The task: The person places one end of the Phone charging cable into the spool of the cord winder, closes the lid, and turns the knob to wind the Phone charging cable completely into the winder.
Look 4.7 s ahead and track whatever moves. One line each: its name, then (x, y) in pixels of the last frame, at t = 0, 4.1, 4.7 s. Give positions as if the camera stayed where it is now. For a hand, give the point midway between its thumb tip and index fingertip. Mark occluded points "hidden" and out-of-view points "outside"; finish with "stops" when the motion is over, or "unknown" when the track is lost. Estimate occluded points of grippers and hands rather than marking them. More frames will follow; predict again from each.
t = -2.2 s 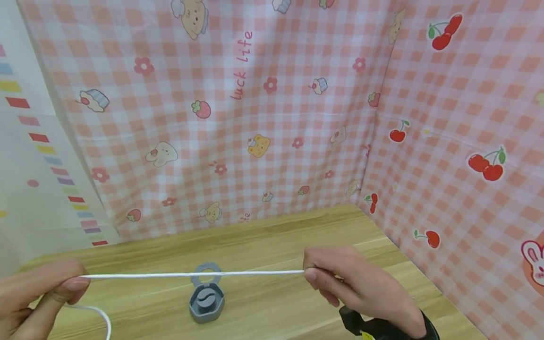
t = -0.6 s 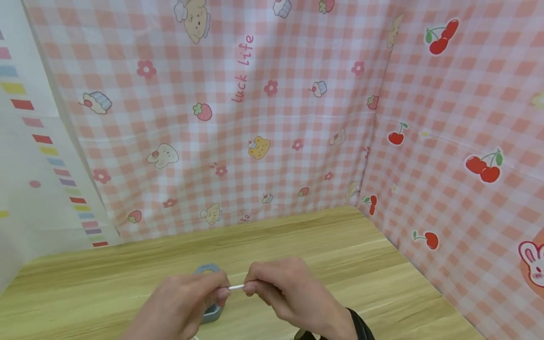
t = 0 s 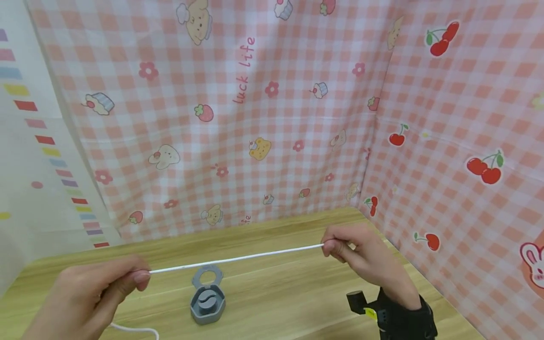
white charging cable: (234, 259) (207, 310) (237, 280)
left hand: (155, 274) (192, 296) (224, 278)
right hand: (319, 249) (213, 310) (248, 296)

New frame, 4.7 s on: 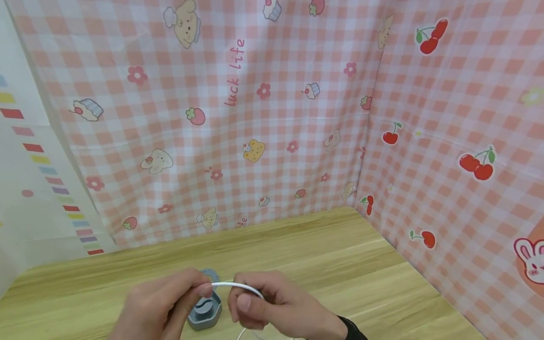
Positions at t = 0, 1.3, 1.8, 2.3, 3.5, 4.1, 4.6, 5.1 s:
white charging cable: (228, 284) (231, 238) (239, 273) (234, 283) (196, 305) (198, 307) (258, 271) (265, 271)
left hand: (214, 283) (123, 268) (207, 282) (222, 284) (185, 304) (186, 309) (207, 301) (210, 301)
right hand: (240, 300) (320, 241) (269, 275) (222, 283) (209, 291) (208, 295) (209, 296) (216, 298)

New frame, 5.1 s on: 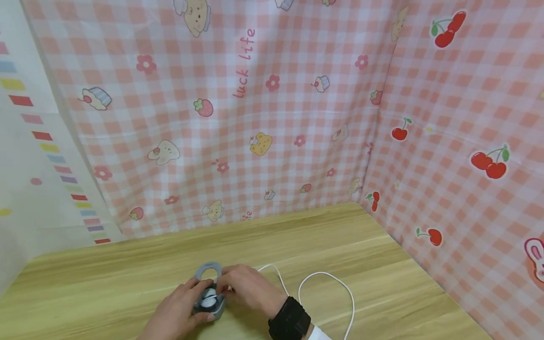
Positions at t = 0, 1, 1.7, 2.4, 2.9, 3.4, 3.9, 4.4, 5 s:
white charging cable: (270, 264) (272, 270) (278, 276) (241, 289) (251, 278) (259, 272) (250, 272) (255, 291) (275, 300)
gray cord winder: (209, 300) (209, 303) (207, 304) (214, 295) (216, 279) (223, 270) (223, 275) (237, 292) (225, 279)
left hand: (216, 293) (215, 297) (211, 298) (218, 290) (220, 269) (211, 256) (214, 267) (226, 282) (207, 260)
right hand: (222, 290) (225, 286) (226, 296) (231, 279) (230, 266) (235, 257) (237, 257) (246, 242) (234, 258)

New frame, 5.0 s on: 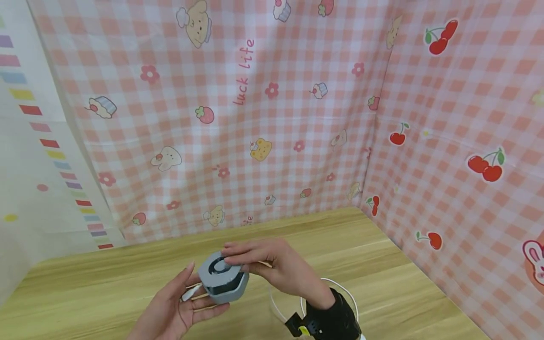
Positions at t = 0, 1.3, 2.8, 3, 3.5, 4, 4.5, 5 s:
white charging cable: (274, 302) (267, 319) (198, 223) (196, 216) (171, 203) (184, 200) (185, 201) (188, 192)
gray cord winder: (224, 278) (217, 275) (234, 157) (227, 136) (207, 114) (208, 110) (204, 111) (207, 95)
left hand: (208, 262) (210, 267) (203, 317) (205, 317) (224, 293) (238, 312) (228, 311) (236, 302)
right hand: (234, 260) (217, 269) (227, 154) (220, 131) (200, 110) (202, 105) (198, 106) (200, 90)

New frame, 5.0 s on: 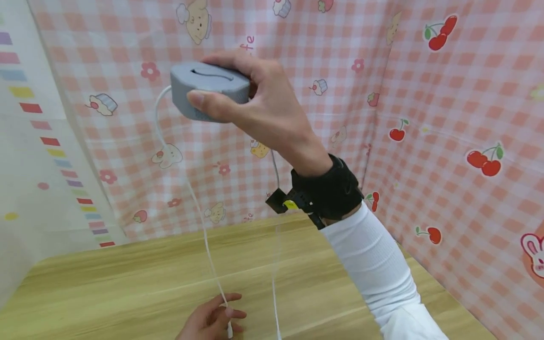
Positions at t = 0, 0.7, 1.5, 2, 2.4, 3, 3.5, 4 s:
white charging cable: (190, 189) (191, 192) (191, 195) (195, 193) (195, 192) (194, 191) (188, 198) (187, 227)
gray cord winder: (209, 91) (198, 105) (200, 99) (208, 96) (209, 101) (209, 103) (212, 97) (216, 141)
left hand: (238, 297) (253, 292) (260, 313) (257, 323) (256, 325) (253, 332) (251, 334) (226, 267)
right hand: (202, 86) (193, 101) (196, 97) (200, 94) (198, 98) (200, 101) (204, 94) (209, 138)

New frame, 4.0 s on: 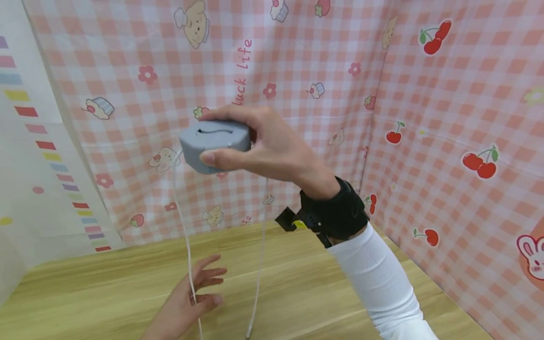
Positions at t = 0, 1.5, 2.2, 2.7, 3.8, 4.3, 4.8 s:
white charging cable: (185, 231) (247, 306) (252, 302) (237, 315) (223, 325) (236, 314) (232, 317)
gray cord winder: (214, 144) (220, 265) (224, 273) (213, 276) (212, 284) stops
left hand: (225, 271) (208, 262) (217, 261) (214, 263) (213, 268) stops
right hand: (208, 142) (228, 259) (228, 256) (217, 276) (215, 276) (215, 285) (215, 276)

